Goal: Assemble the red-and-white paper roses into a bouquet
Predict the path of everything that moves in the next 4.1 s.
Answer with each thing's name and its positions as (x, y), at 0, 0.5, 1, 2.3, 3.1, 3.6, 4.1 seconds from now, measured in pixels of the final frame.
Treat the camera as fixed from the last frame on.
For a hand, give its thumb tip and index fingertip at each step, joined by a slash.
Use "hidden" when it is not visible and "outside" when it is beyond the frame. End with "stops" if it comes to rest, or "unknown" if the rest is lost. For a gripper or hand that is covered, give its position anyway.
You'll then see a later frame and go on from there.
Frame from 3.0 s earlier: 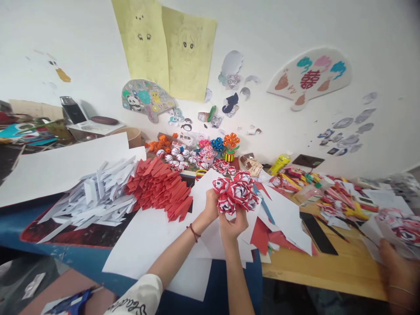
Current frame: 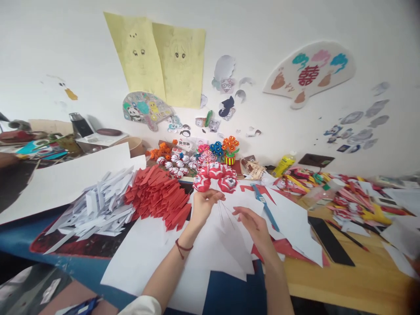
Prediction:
bunch of red-and-white paper roses: (215, 179) (230, 184) (242, 213) hidden hidden (207, 176) (229, 184)
left hand: (222, 192)/(224, 198) (236, 201)/(235, 209) (238, 231)/(235, 237) unknown
right hand: (241, 214)/(235, 209) (259, 217)/(254, 215) (204, 179)/(204, 176) (190, 176)/(191, 173) (192, 159)/(192, 161) (228, 192)/(228, 193) (244, 210)/(240, 214)

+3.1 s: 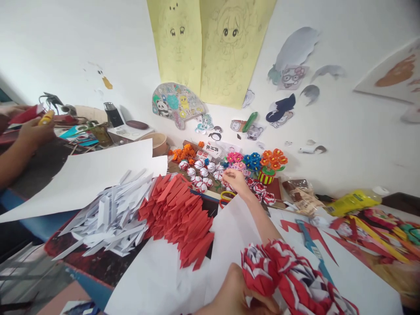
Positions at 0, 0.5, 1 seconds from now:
bunch of red-and-white paper roses: hidden (256, 229) (312, 277)
right hand: (223, 174)/(222, 176) (288, 262)/(282, 258) outside

